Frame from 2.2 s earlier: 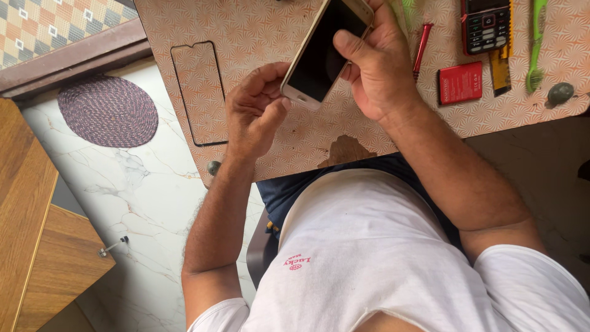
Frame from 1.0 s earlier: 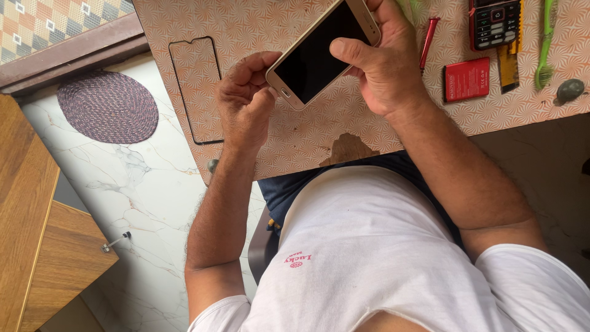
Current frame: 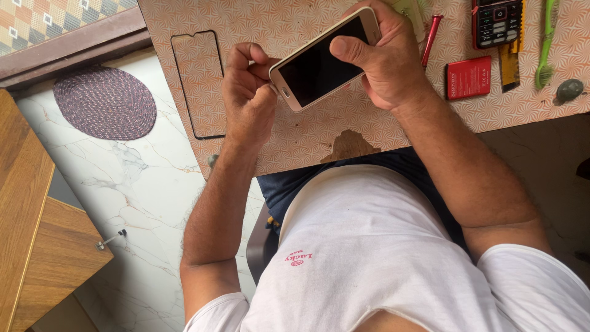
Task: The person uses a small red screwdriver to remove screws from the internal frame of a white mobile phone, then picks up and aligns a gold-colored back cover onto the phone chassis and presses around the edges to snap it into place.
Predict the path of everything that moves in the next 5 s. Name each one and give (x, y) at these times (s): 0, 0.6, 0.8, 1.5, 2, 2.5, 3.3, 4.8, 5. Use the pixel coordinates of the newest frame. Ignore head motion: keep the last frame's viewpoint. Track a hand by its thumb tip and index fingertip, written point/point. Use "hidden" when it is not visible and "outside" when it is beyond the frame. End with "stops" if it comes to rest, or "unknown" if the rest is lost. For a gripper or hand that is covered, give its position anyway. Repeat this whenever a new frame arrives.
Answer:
gold and white smartphone: (324, 59) (331, 50) (330, 51) (330, 52) (323, 47) (321, 48) (317, 51) (326, 53) (326, 52)
left hand: (268, 93)/(264, 57) (286, 91)/(280, 50) (288, 93)/(278, 55) (282, 94)/(273, 54) (283, 90)/(269, 45) (279, 92)/(266, 47) (287, 83)/(269, 47) (276, 97)/(273, 45) (277, 96)/(274, 46)
right hand: (335, 46)/(342, 32) (347, 35)/(350, 13) (345, 35)/(346, 10) (346, 33)/(353, 25) (338, 28)/(345, 15) (341, 28)/(349, 20) (344, 29)/(345, 5) (341, 34)/(353, 16) (342, 35)/(356, 19)

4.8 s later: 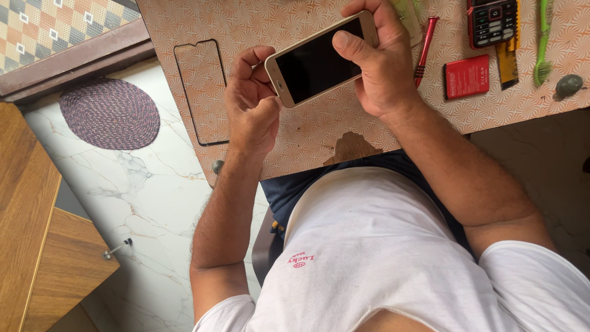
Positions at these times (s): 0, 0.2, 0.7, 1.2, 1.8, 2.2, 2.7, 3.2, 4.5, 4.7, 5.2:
gold and white smartphone: (322, 59) (322, 58) (323, 77) (329, 87) (327, 87) (328, 87) (333, 87) (334, 87) (335, 84) (334, 83) (329, 79)
left hand: (274, 103)/(269, 52) (274, 102)/(270, 53) (270, 102)/(267, 53) (281, 111)/(279, 53) (282, 108)/(276, 58) (283, 109)/(275, 60) (287, 115)/(289, 56) (289, 112)/(284, 65) (289, 103)/(284, 67) (281, 102)/(279, 67) (280, 89)/(273, 70)
right hand: (335, 40)/(347, 22) (336, 40)/(350, 25) (331, 58)/(349, 44) (320, 121)/(302, 55) (317, 117)/(298, 72) (314, 113)/(302, 74) (324, 109)/(305, 61) (325, 112)/(305, 57) (323, 114)/(308, 51) (320, 115)/(308, 51) (311, 107)/(315, 40)

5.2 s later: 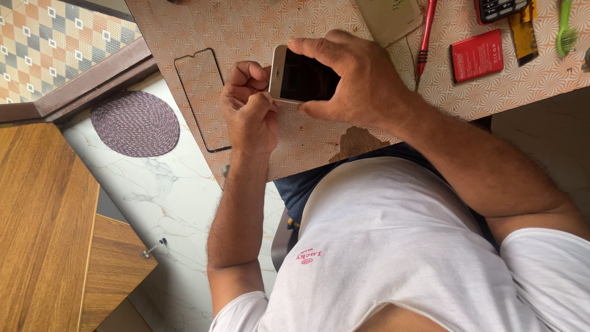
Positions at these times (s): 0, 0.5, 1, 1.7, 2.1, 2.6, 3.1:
gold and white smartphone: (315, 77) (317, 81) (310, 86) (305, 99) (296, 69) (308, 77) (295, 83)
left hand: (269, 92)/(259, 75) (274, 99)/(264, 74) (250, 87)/(278, 72) (268, 107)/(281, 85) (278, 137)/(282, 117) (326, 142)/(309, 117) (300, 104)/(297, 79)
right hand: (301, 107)/(293, 40) (303, 112)/(292, 43) (291, 115)/(278, 43) (312, 114)/(280, 72) (303, 123)/outside (315, 108)/(299, 26) (299, 131)/(292, 12)

